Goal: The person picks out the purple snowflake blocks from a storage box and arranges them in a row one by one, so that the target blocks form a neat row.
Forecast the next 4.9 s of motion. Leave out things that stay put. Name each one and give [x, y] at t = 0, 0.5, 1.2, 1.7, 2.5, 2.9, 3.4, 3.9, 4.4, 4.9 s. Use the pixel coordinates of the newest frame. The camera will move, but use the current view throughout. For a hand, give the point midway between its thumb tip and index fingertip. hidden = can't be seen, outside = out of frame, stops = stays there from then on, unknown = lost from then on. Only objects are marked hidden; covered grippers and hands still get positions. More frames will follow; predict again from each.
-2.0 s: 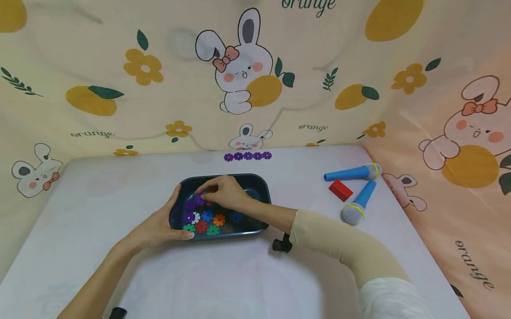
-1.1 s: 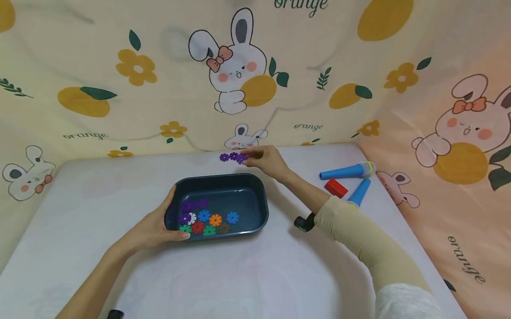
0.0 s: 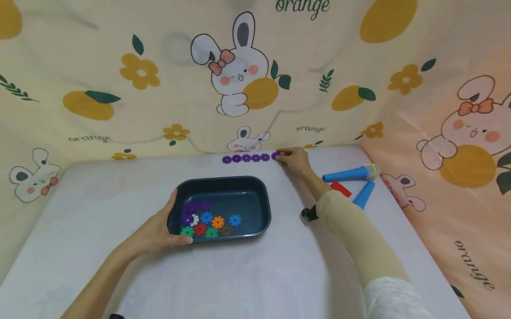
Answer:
purple snowflake block: [205, 206] [205, 206] [205, 206] [205, 206] [205, 206] [206, 202] [205, 202] [213, 191] [241, 162] [269, 152]
right hand: [282, 154] [280, 155] [266, 155] [239, 170] [211, 196] [208, 201] [206, 204] [215, 187] [245, 161] [273, 149]

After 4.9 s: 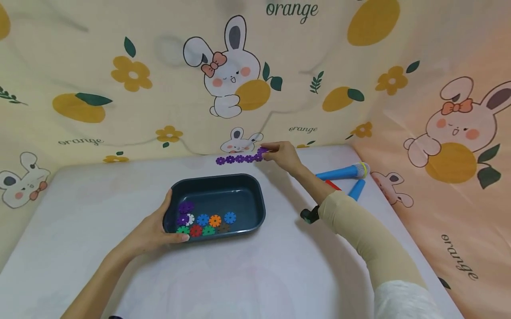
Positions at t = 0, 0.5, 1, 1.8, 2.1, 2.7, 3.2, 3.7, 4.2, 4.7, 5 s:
purple snowflake block: [262, 152] [274, 150] [277, 154] hidden hidden [276, 156] stops
right hand: [266, 150] [280, 149] [282, 154] [275, 150] [257, 153] [226, 169] [204, 190] [193, 200] [188, 203] [186, 209] [188, 205]

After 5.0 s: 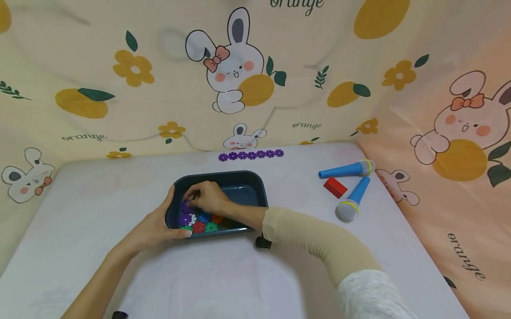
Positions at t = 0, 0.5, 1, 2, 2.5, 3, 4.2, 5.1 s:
purple snowflake block: [186, 206] [189, 203] [209, 183] [268, 147] [285, 144] [290, 150] hidden [286, 152]
right hand: [191, 202] [193, 197] [212, 179] [272, 145] [290, 143] [295, 149] [272, 147] [218, 179]

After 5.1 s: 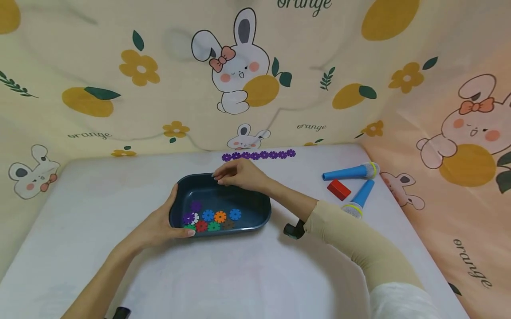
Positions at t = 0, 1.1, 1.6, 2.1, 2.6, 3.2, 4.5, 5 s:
purple snowflake block: [196, 206] [195, 206] [199, 196] [223, 175] [258, 152] [290, 142] [299, 152] [299, 152]
right hand: [222, 179] [198, 207] [202, 196] [226, 174] [262, 152] [295, 142] [305, 150] [297, 146]

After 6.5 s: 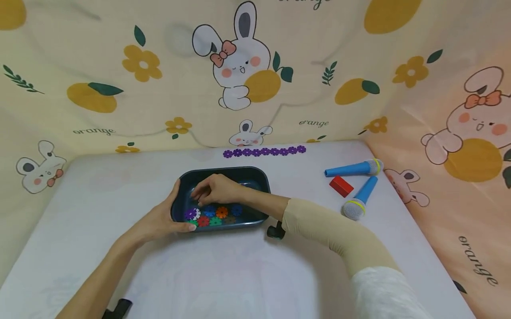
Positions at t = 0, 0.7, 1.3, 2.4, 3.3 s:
purple snowflake block: [190, 214] [190, 213] [192, 200] [264, 151] [310, 145]
right hand: [200, 202] [195, 213] [198, 197] [269, 150] [316, 144]

